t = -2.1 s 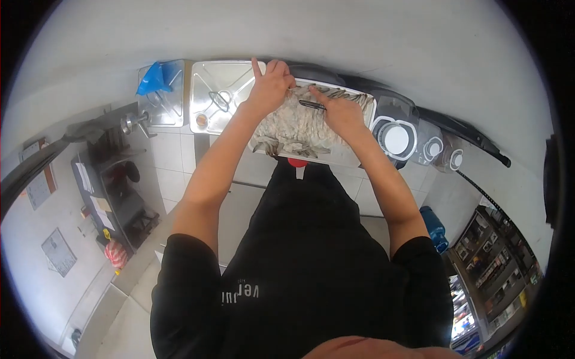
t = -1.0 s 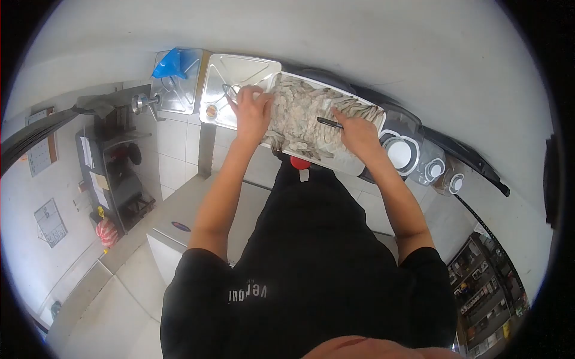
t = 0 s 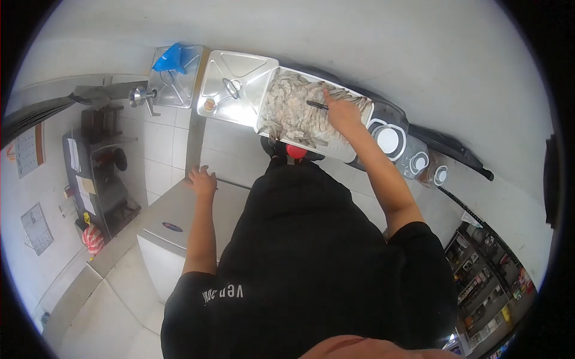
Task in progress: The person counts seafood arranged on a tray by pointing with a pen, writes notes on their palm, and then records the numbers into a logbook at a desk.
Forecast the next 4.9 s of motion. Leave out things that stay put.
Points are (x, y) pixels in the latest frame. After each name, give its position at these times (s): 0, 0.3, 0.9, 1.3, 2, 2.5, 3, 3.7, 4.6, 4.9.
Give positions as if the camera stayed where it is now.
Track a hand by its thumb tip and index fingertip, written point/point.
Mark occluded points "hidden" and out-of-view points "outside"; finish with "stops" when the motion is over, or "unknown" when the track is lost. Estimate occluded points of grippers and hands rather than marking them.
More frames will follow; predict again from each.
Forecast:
black pen: (319, 106) (327, 96) (344, 87) (324, 101) (302, 105) (298, 104) (296, 123) (331, 130) (314, 105) (315, 103)
right hand: (335, 111)/(325, 89) (339, 106)/(330, 87) (345, 94)/(338, 81) (338, 109)/(328, 87) (317, 108)/(318, 86) (314, 108)/(317, 87) (314, 128)/(316, 103) (346, 139)/(350, 115) (328, 110)/(327, 88) (329, 107)/(326, 88)

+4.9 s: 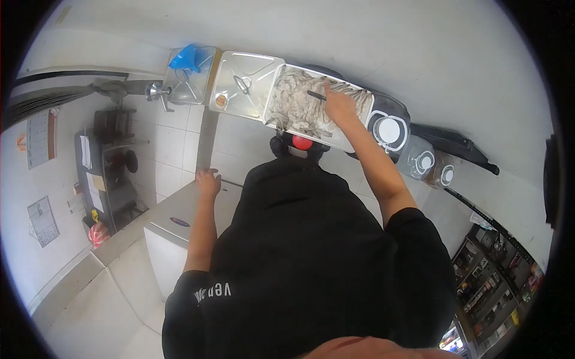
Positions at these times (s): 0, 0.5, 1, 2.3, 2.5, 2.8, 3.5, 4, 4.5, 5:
black pen: (318, 96) (312, 91) (308, 92) (296, 95) (294, 93) (294, 96) (304, 86) (303, 87) (301, 89) (294, 83)
left hand: (218, 176)/(215, 171) (217, 178)/(214, 172) (219, 182)/(215, 176) (227, 181)/(225, 175) (231, 174)/(228, 169) (240, 157)/(238, 153) (265, 120)/(263, 115) (264, 121)/(262, 118) stops
right hand: (331, 98)/(328, 82) (325, 93)/(323, 81) (320, 91)/(319, 81) (310, 98)/(307, 78) (309, 95)/(306, 77) (308, 100)/(305, 79) (316, 93)/(308, 75) (315, 90)/(312, 75) (314, 94)/(309, 75) (307, 86)/(300, 71)

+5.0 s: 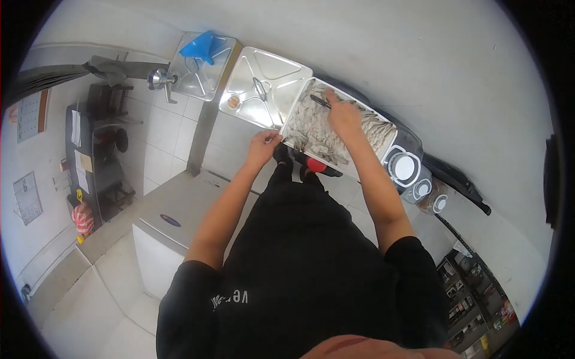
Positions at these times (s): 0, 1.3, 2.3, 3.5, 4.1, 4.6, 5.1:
black pen: (322, 102) (295, 166) (281, 164) (281, 164) (278, 164) (284, 159) (282, 170)
right hand: (336, 109)/(330, 90) (305, 171)/(295, 150) (290, 174)/(291, 141) (297, 164)/(291, 141) (294, 164)/(290, 140) (300, 160)/(301, 137) (299, 172)/(298, 147)

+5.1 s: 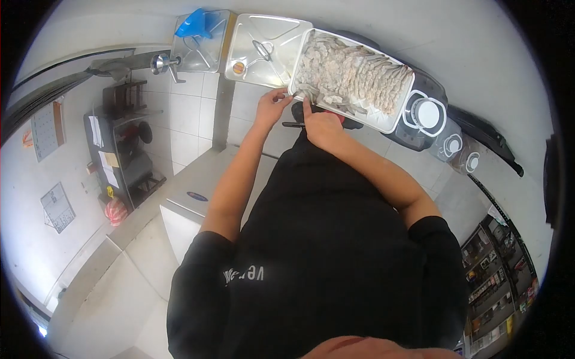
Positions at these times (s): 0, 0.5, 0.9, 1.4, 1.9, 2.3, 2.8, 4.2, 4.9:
black pen: (295, 125) (301, 125) (301, 125) (306, 126) (312, 121) (340, 109) (333, 129) (335, 133) (340, 130)
left hand: (290, 99)/(287, 92) (294, 99)/(289, 94) (298, 98)/(289, 93) (312, 106)/(286, 92) stops
right hand: (313, 125)/(309, 100) (319, 127)/(317, 103) (320, 127)/(316, 102) (323, 128)/(320, 102) (329, 126)/(321, 103) (354, 115)/(342, 93) (348, 135)/(337, 109) (351, 141)/(346, 112) (353, 140)/(348, 113)

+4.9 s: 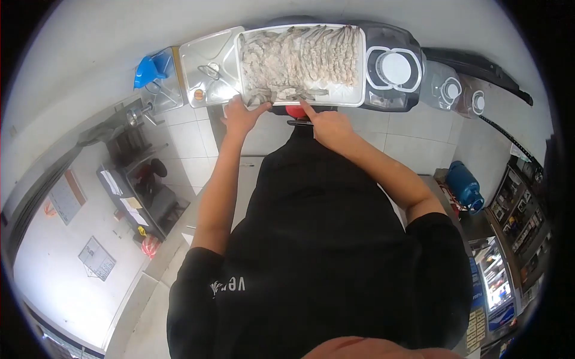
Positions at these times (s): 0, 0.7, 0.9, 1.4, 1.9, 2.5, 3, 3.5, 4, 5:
black pen: (302, 122) (305, 120) (304, 119) (304, 119) (304, 121) (324, 103) (329, 85) (344, 78) (381, 107) (373, 107)
left hand: (270, 106)/(242, 103) (270, 107)/(242, 102) (270, 106)/(242, 101) (269, 106)/(242, 102) (268, 106)/(241, 101) (265, 107)/(239, 98) (229, 105)/(219, 101) (228, 102)/(223, 90) (247, 71)/(250, 53) (236, 76)/(250, 58)
right hand: (319, 127)/(305, 101) (320, 125)/(308, 100) (319, 124)/(307, 100) (316, 125)/(305, 100) (320, 126)/(306, 102) (340, 111)/(327, 90) (339, 91)/(333, 75) (353, 86)/(350, 73) (385, 115)/(386, 100) (378, 115)/(378, 103)

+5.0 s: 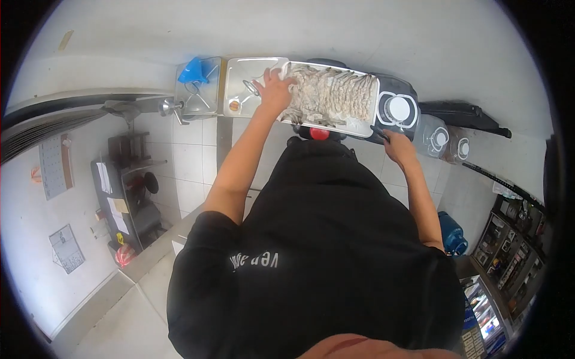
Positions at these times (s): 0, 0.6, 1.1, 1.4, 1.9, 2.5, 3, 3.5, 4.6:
black pen: (381, 134) (372, 132) (369, 132) (369, 133) (373, 136) (376, 139) (367, 129) (369, 131) (371, 133)
left hand: (282, 92)/(296, 82) (273, 119)/(282, 113) (275, 123)/(286, 119) (275, 124)/(286, 117) (290, 98)/(296, 86) (295, 97)/(307, 87) (269, 126)/(282, 112) (277, 128)/(293, 117) (285, 127)/(301, 117)
right hand: (385, 139)/(385, 132) (378, 137)/(375, 129) (375, 137)/(372, 130) (377, 138)/(373, 132) (378, 141)/(375, 134) (381, 145)/(378, 137) (374, 133)/(371, 130) (375, 134)/(372, 130) (377, 138)/(374, 132)

